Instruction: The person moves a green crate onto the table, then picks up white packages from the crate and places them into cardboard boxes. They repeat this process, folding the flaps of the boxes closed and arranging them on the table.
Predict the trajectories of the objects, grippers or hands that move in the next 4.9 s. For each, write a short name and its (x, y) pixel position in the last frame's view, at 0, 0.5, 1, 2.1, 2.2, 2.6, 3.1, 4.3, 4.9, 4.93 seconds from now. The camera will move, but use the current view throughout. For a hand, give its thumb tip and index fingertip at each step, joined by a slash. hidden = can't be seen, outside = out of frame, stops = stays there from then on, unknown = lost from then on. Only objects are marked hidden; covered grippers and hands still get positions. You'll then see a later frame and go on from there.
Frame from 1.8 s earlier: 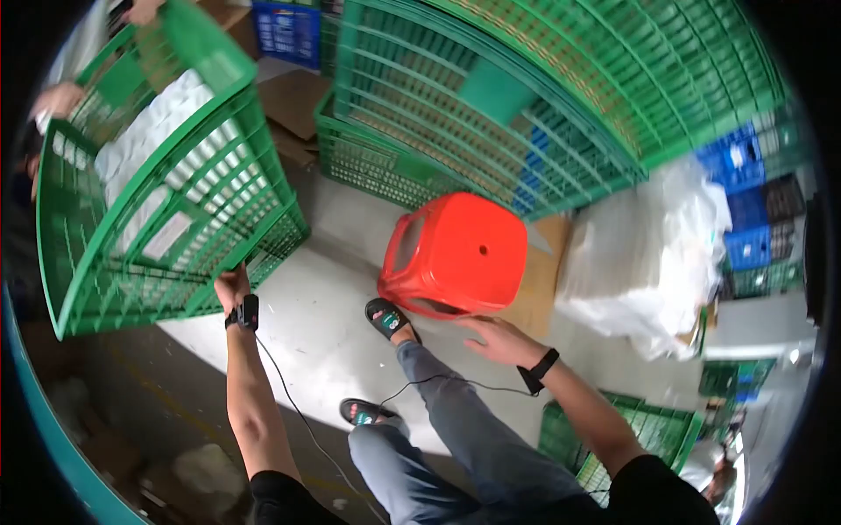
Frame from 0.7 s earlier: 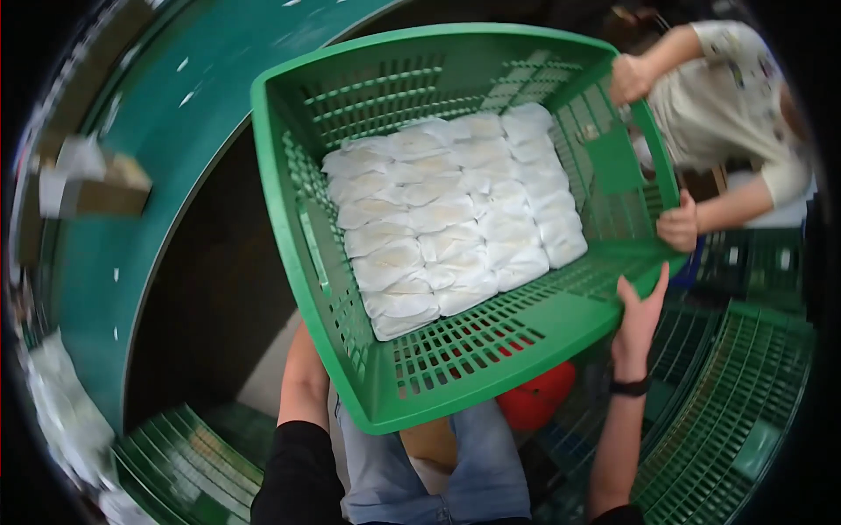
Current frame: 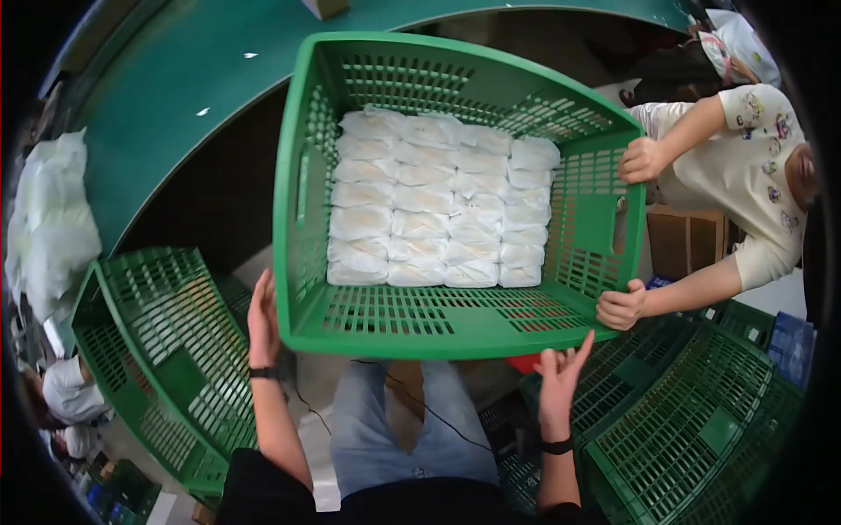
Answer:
green crate of white packages: (447, 203) (460, 473) (408, 506) outside outside outside (426, 494) (361, 467) stops
left hand: (265, 284)/(278, 273) (391, 468)/(339, 463) (335, 456)/(282, 437) outside outside/(526, 524) (526, 523)/(520, 520) outside/(523, 524) (416, 323)/(417, 327) (401, 326)/(398, 324) (404, 328)/(401, 326)
right hand: (560, 348)/(593, 332) (627, 413)/(635, 393) (558, 460)/(565, 450) (590, 476)/(583, 464) (588, 482)/(580, 477) (588, 484)/(590, 467) (655, 400)/(633, 380) (725, 138)/(696, 112) (724, 76)/(686, 60) (731, 81)/(693, 64)

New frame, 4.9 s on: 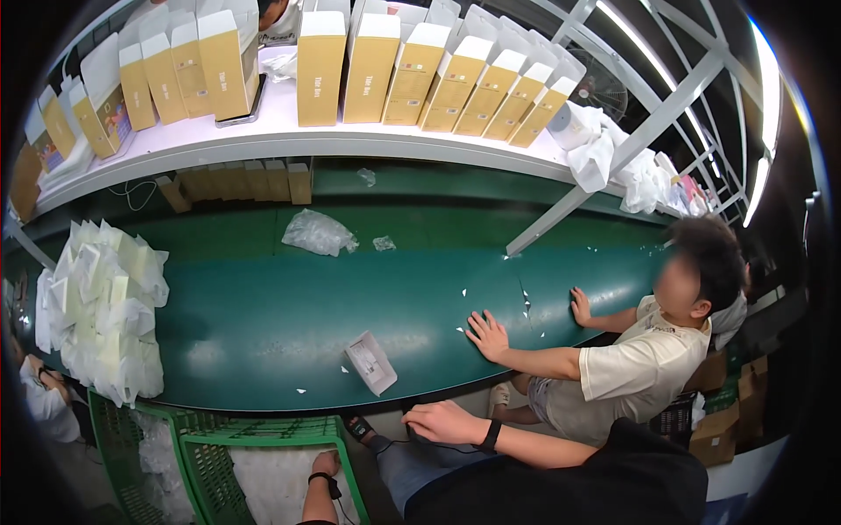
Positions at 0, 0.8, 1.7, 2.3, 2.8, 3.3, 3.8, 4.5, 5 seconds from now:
white wrapped package: hidden (300, 477) (443, 393) (459, 336) (409, 325) (364, 325) (409, 322) hidden hidden
small open cardboard box: (371, 362) (371, 362) (371, 362) (371, 362) (367, 354) (359, 345) (388, 332) (551, 275) (551, 275)
row of open cardboard boxes: (239, 182) (239, 182) (239, 182) (239, 182) (239, 182) (239, 182) (239, 182) (239, 182) (279, 189)
left hand: (335, 462)/(334, 460) (276, 501)/(276, 493) (423, 425)/(419, 411) (470, 357)/(410, 322) (374, 364)/(340, 346) (382, 364)/(353, 345) (402, 342)/(394, 329) (185, 204)/(182, 209) (202, 182)/(201, 178)
right hand: (413, 426)/(408, 422) (337, 474)/(321, 462) (465, 394)/(450, 357) (490, 349)/(477, 302) (417, 338)/(431, 299) (374, 342)/(370, 301) (398, 319)/(417, 304) (479, 205)/(470, 199) (376, 170)/(369, 172)

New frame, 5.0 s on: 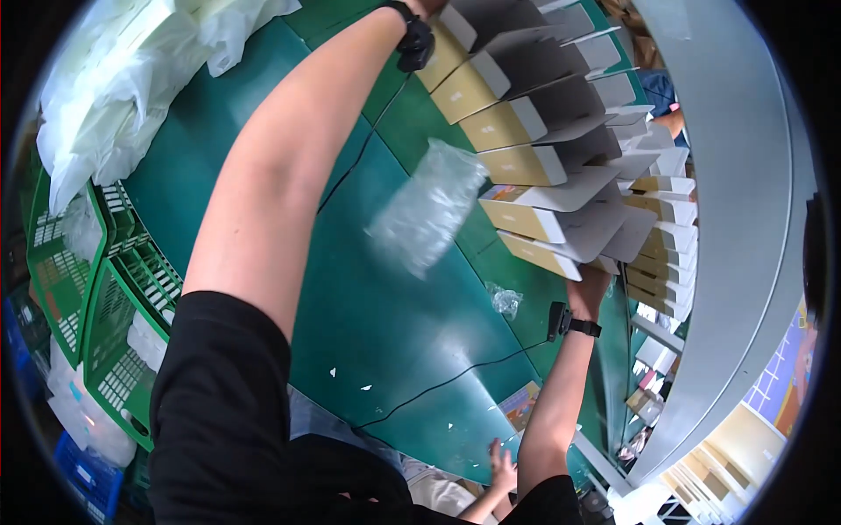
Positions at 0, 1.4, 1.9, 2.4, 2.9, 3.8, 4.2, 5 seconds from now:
row of open cardboard boxes: (539, 144) (320, 293) (287, 252) (297, 261) stops
long row of open cardboard boxes: (660, 243) (660, 243) (660, 243) (660, 243) (660, 243) (592, 247) (575, 300) (566, 386)
left hand: outside (198, 125)/(201, 92) (206, 219)/(243, 206) (437, 407)/(436, 400) (543, 208)/(523, 172) (524, 37)/(533, 47) (468, 53)/(473, 58) (531, 184)/(544, 170)
right hand: (600, 252)/(591, 235) (461, 385)/(453, 362) (381, 364)/(408, 337) (523, 383)/(529, 367) (607, 315)/(607, 308) (608, 309)/(609, 295) (587, 356)/(588, 340) (558, 417)/(562, 400)

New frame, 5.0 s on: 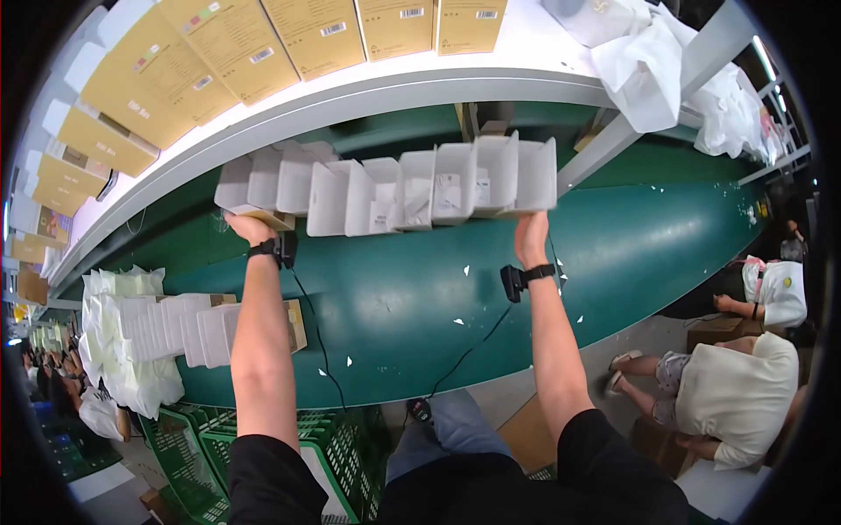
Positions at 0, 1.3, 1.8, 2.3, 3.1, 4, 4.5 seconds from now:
long row of open cardboard boxes: (394, 190) (472, 301) (472, 301) (472, 301) (472, 301) (457, 301) (435, 294)
small open cardboard box: (471, 117) (471, 117) (497, 135) (566, 192) (582, 253) (569, 262) (566, 257)
left hand: (224, 207)/(235, 189) (538, 406)/(534, 385) (581, 364)/(572, 338) (569, 335)/(564, 305) (373, 340)/(367, 332) (442, 336)/(448, 308) (415, 363)/(387, 362)
right hand: (539, 194)/(529, 181) (542, 201)/(538, 184) (524, 115)/(526, 113) (613, 221)/(607, 200) (620, 273)/(614, 269) (597, 280)/(592, 254) (624, 276)/(617, 239)

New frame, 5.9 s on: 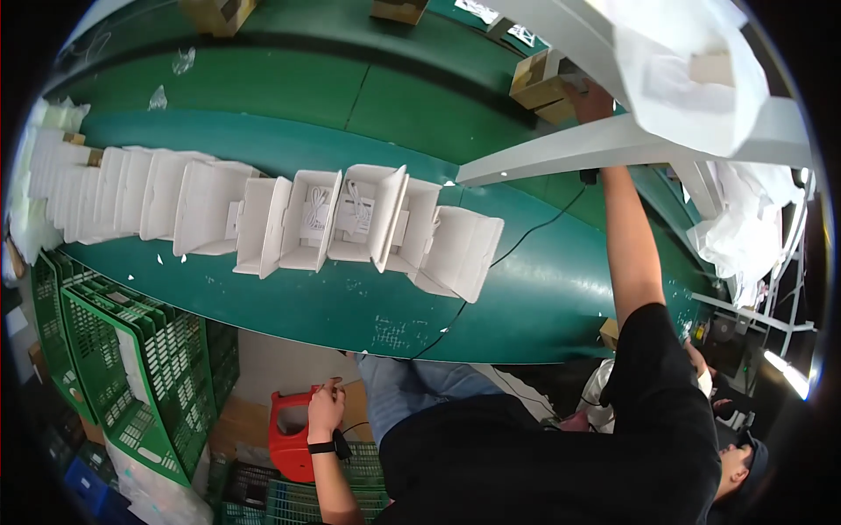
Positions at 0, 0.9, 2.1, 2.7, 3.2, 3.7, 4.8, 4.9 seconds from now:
pair of open cardboard boxes: (545, 85) (535, 260) stops
small open cardboard box: hidden hidden (605, 193) (370, 471) (50, 338) (60, 245) (54, 226) (54, 226)
small open cardboard box: hidden hidden hidden hidden (152, 29) outside (146, 356) (165, 318)
small open cardboard box: hidden hidden hidden hidden (135, 29) outside (121, 351) (139, 311)
left hand: (340, 388)/(338, 380) (390, 302)/(393, 292) (348, 308)/(361, 308) (363, 467)/(345, 407) (77, 350)/(69, 345) (84, 252)/(74, 259) (177, 322)/(178, 322) (194, 318)/(188, 314)
right hand: (564, 82)/(580, 73) (632, 265)/(619, 260) (617, 208)/(624, 215) (430, 441)/(426, 430) (150, 70)/(174, 36) outside (155, 407)/(148, 398) (168, 358)/(165, 351)

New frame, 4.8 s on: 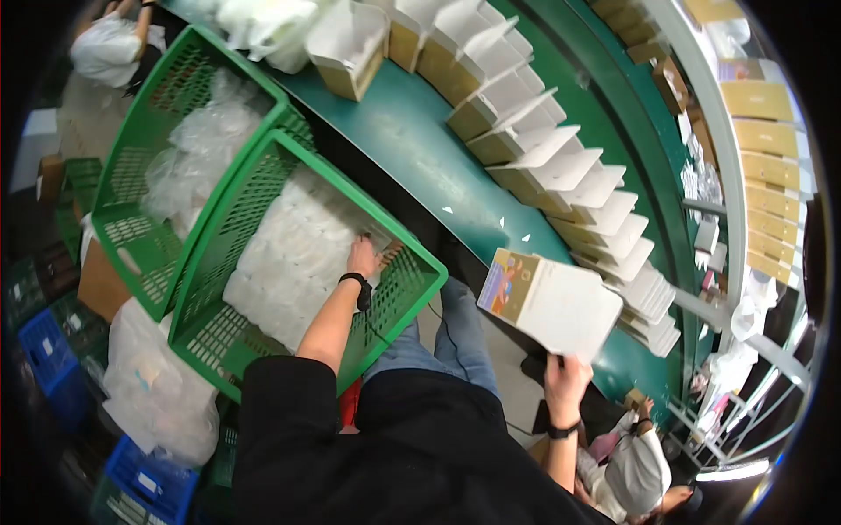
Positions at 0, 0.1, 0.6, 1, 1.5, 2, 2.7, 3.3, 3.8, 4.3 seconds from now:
small open cardboard box: (559, 312) (559, 287) (568, 273) (568, 273) (568, 273) (568, 273) (561, 282) (545, 269) (569, 297) (609, 372)
small open cardboard box: (539, 299) (536, 268) (547, 250) stops
white wrapped package: (374, 245) (374, 240) (357, 241) (426, 314) (538, 383) (610, 348) (596, 288) (563, 259) (585, 319) (625, 380)
left hand: (378, 250)/(372, 248) (384, 252)/(375, 244) (350, 251)/(333, 237) (395, 345)/(381, 306) (531, 391)/(531, 342) (604, 353)/(609, 314) (574, 287)/(563, 287) (558, 284)/(546, 288) (587, 324)/(573, 316) (625, 402)/(621, 397)
right hand: (563, 355)/(568, 348) (540, 315)/(544, 310) (509, 363)/(521, 344) (445, 362)/(469, 297) (546, 392)/(560, 334) (606, 371)/(625, 332) (587, 298)/(617, 291) (551, 263)/(580, 253) (576, 326)/(567, 321) (613, 392)/(609, 390)

